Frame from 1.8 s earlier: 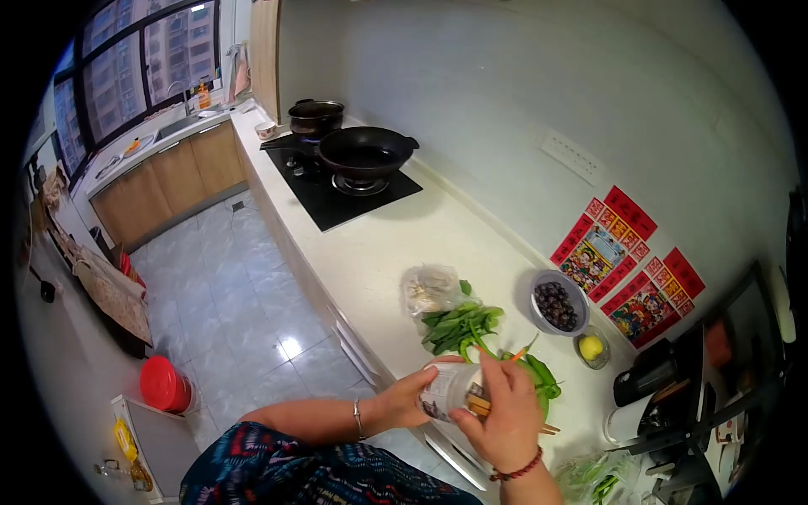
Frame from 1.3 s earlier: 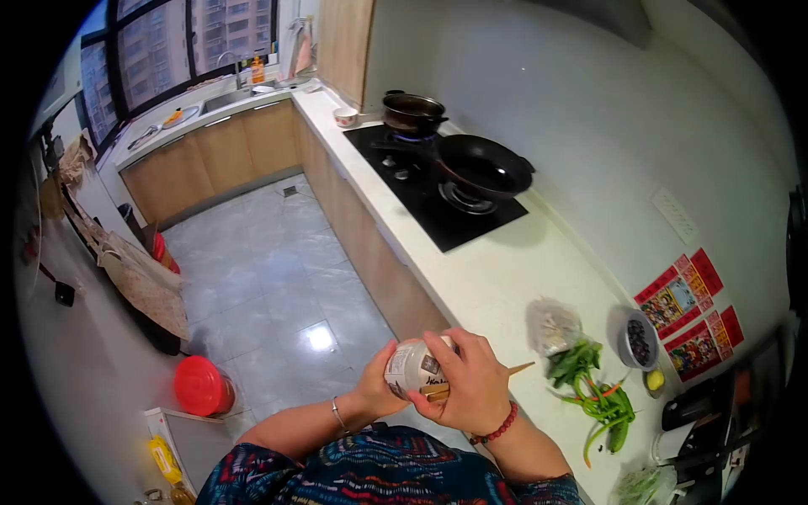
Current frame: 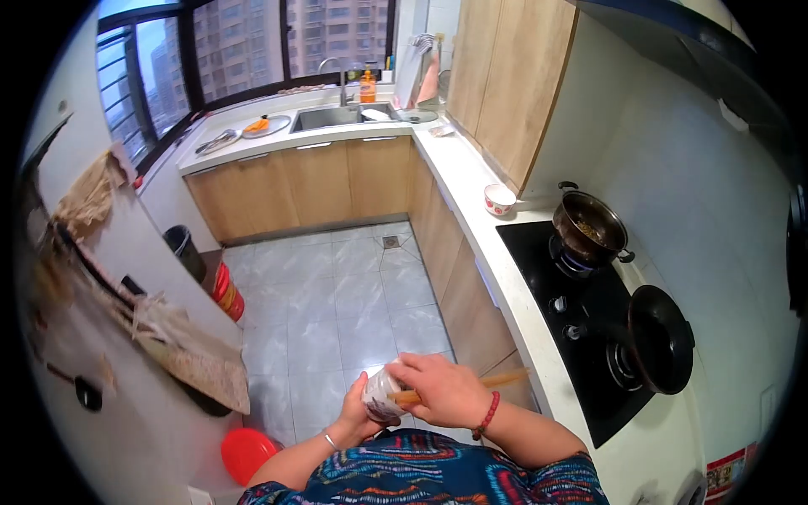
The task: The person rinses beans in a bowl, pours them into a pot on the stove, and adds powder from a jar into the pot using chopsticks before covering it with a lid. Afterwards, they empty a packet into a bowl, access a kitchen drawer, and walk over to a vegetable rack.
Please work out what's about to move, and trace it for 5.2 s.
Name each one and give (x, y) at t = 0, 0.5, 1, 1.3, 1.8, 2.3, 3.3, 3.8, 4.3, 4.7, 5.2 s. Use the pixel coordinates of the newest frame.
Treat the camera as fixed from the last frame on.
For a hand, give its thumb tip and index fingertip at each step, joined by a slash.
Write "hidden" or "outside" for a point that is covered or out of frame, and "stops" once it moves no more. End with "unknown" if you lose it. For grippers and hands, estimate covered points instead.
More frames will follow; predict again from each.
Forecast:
clear plastic jar of white powder: (380, 396) (355, 303) (395, 243) (424, 236) (459, 221) (462, 209) (480, 186) (496, 189) (507, 190) (514, 192) (523, 193)
round labelled jar lid: (395, 385) (371, 286) (413, 229) (444, 225) (476, 194) (499, 183) hidden hidden hidden hidden hidden
pair of wooden chopsticks: (460, 386) (410, 281) (456, 227) (483, 225) (496, 207) (499, 186) (515, 165) (524, 176) (535, 187) (541, 193) (549, 196)
left hand: (362, 373)/(396, 376) (346, 281)/(375, 290) (386, 227)/(412, 235) (419, 219)/(439, 230) (462, 206)/(476, 220) (461, 194)/(470, 207) (479, 170)/(491, 184) (496, 171)/(508, 187) (506, 172)/(516, 186) (512, 173)/(522, 188) (520, 175)/(530, 190)
right hand: (399, 404)/(396, 362) (364, 289)/(370, 250) (415, 228)/(421, 202) (446, 224)/(453, 202) (469, 205)/(486, 184) (488, 190)/(505, 175) (543, 158)/(531, 169) (531, 179)/(533, 177) (548, 191)/(545, 189) (554, 199)/(552, 198) (565, 204)/(561, 204)

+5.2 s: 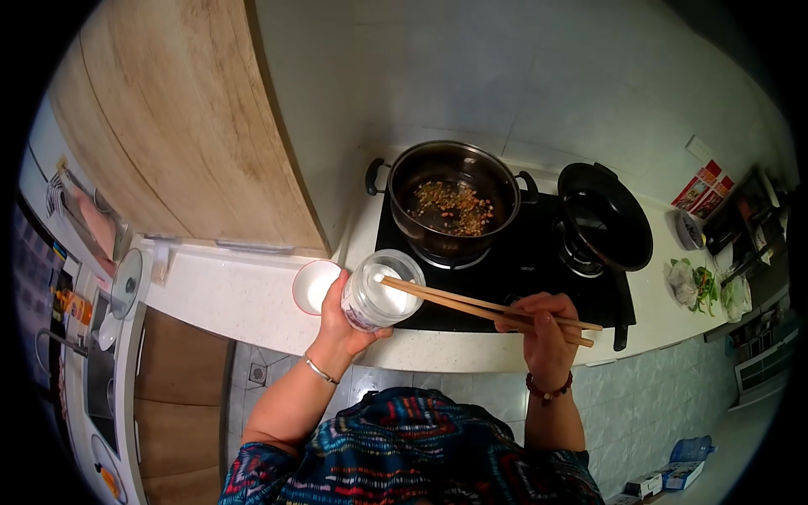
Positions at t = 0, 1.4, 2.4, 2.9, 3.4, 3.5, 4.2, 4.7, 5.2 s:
clear plastic jar of white powder: (380, 292) (385, 280) (388, 288) (389, 287) (392, 281) (394, 278) (398, 271) (380, 282) (302, 331)
pair of wooden chopsticks: (489, 308) (535, 217) (494, 289) (497, 288) (503, 284) (505, 281) (505, 275) (536, 221) (468, 194)
left hand: (340, 269)/(378, 271) (349, 260)/(383, 261) (347, 266)/(385, 267) (349, 264)/(388, 266) (353, 260)/(391, 261) (356, 257)/(392, 258) (361, 251)/(398, 253) (343, 264)/(378, 263) (270, 319)/(297, 307)
right hand: (542, 309)/(530, 309) (566, 220)/(559, 218) (535, 283)/(522, 284) (542, 281)/(533, 285) (558, 277)/(546, 281) (559, 276)/(548, 279) (558, 268)/(546, 270) (581, 224)/(571, 225) (468, 189)/(467, 189)

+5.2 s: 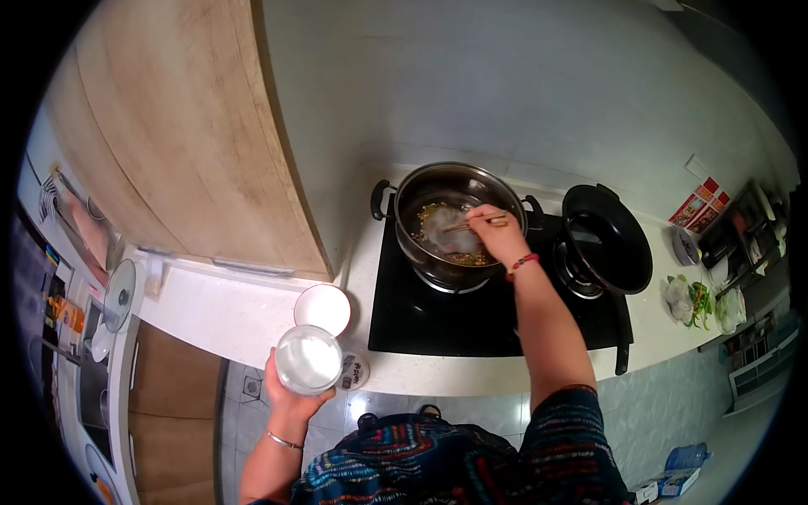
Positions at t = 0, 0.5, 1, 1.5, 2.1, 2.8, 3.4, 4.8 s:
clear plastic jar of white powder: (308, 361) (271, 368) (259, 368) (260, 370) (284, 376) (330, 393) (546, 471) (719, 394)
round labelled jar lid: (352, 371) (352, 371) (352, 371) (341, 367) (312, 370) (344, 388) (576, 467) (731, 387)
pair of wooden chopsticks: (477, 221) (478, 213) (401, 363) (391, 369) (333, 373) (396, 382) (590, 476) (746, 390)
left hand: (274, 349)/(302, 337) (243, 361)/(272, 349) (235, 361)/(260, 349) (235, 360)/(262, 352) (254, 358)/(284, 353) (321, 360)/(356, 371) (532, 487)/(553, 449) (727, 379)/(716, 395)
right hand: (478, 216)/(476, 216) (479, 201)/(473, 208) (363, 378)/(348, 362) (342, 388)/(328, 353) (309, 398)/(280, 341) (351, 421)/(321, 373) (573, 484)/(589, 442) (740, 397)/(745, 370)

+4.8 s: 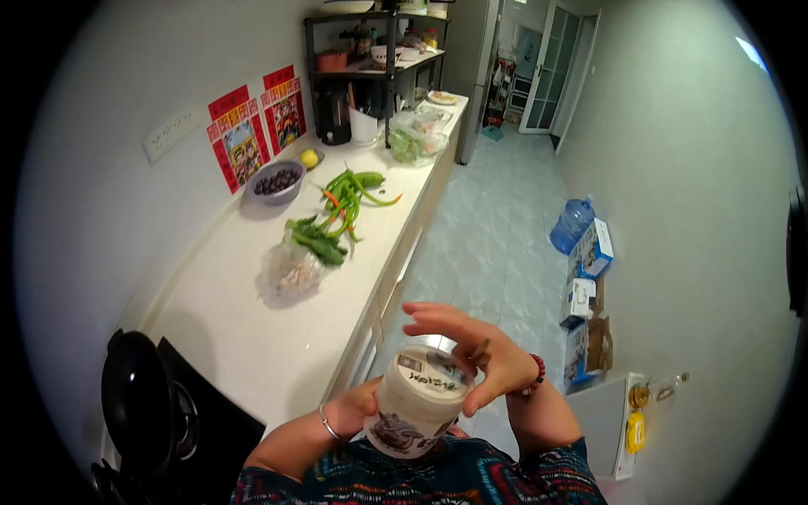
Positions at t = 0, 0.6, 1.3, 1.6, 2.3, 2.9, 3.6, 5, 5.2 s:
clear plastic jar of white powder: (414, 410) (421, 222) (390, 148) (391, 122) outside outside outside hidden hidden
round labelled jar lid: (432, 370) (419, 195) (396, 129) (398, 104) outside outside outside hidden hidden
pair of wooden chopsticks: (480, 352) (486, 204) (401, 137) (403, 111) hidden hidden hidden (438, 110) (440, 115)
left hand: (375, 410)/(430, 378) (434, 235)/(409, 214) (413, 166)/(386, 149) (403, 142)/(373, 123) outside outside unknown
right hand: (461, 412)/(421, 316) (472, 218)/(451, 183) (398, 149)/(383, 129) (398, 121)/(386, 99) (417, 115)/(413, 106) (411, 111)/(408, 104) (420, 113)/(415, 109) (443, 110)/(437, 110) (444, 100)/(437, 111)

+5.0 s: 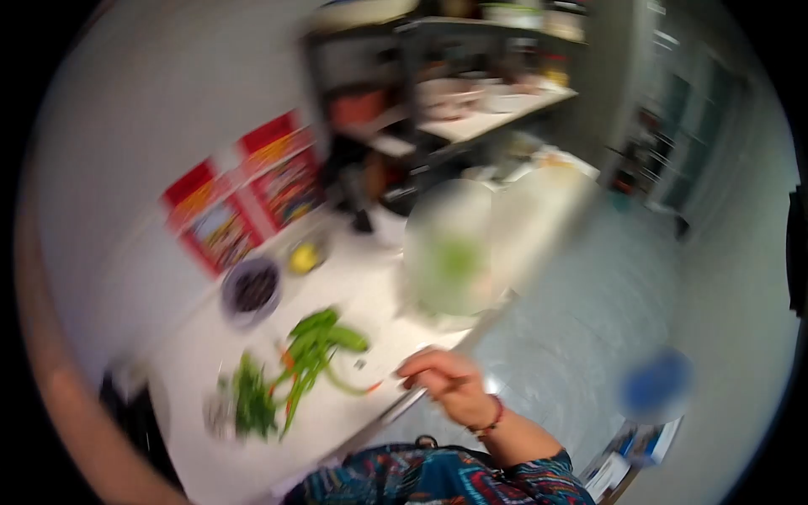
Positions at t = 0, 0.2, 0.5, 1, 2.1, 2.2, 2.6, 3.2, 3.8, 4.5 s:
pair of wooden chopsticks: (407, 375) (405, 396) (332, 428) outside hidden hidden hidden hidden hidden hidden
right hand: (421, 376)/(407, 374) (424, 368)/(402, 381) (323, 408)/(320, 417) outside unknown

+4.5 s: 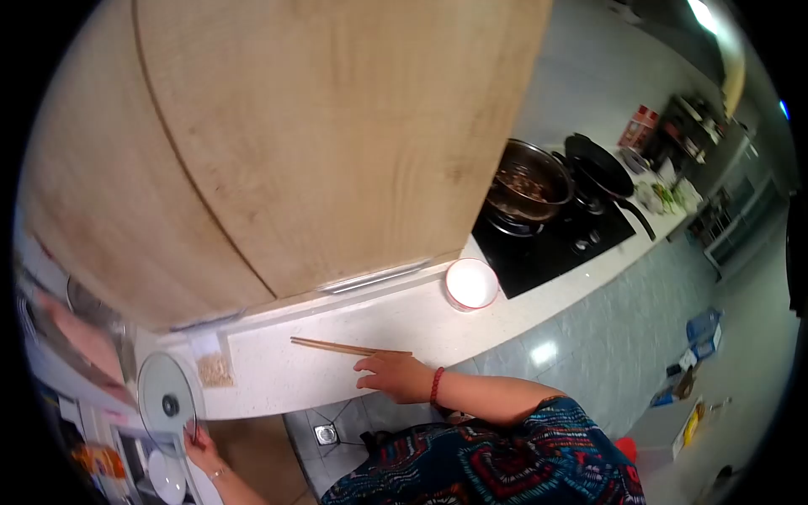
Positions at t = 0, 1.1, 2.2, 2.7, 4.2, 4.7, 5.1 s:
glass pot lid with black knob: (169, 404) (528, 303) (528, 171) (526, 170) (537, 171) stops
small clear packet of grains: (212, 361) (212, 361) (212, 361) (212, 361) (213, 368) (359, 345) (440, 293)
left hand: (183, 431)/(185, 424) (482, 351)/(484, 339) (445, 364)/(451, 357) (407, 375)/(409, 368) (235, 384)/(189, 371) (358, 370)/(330, 330) (423, 322)/(423, 279)
right hand: (378, 384)/(362, 385) (533, 298)/(513, 292) (532, 155)/(533, 148) (527, 150)/(530, 140) (340, 390)/(330, 377) (374, 401)/(367, 375) (468, 381)/(461, 376)

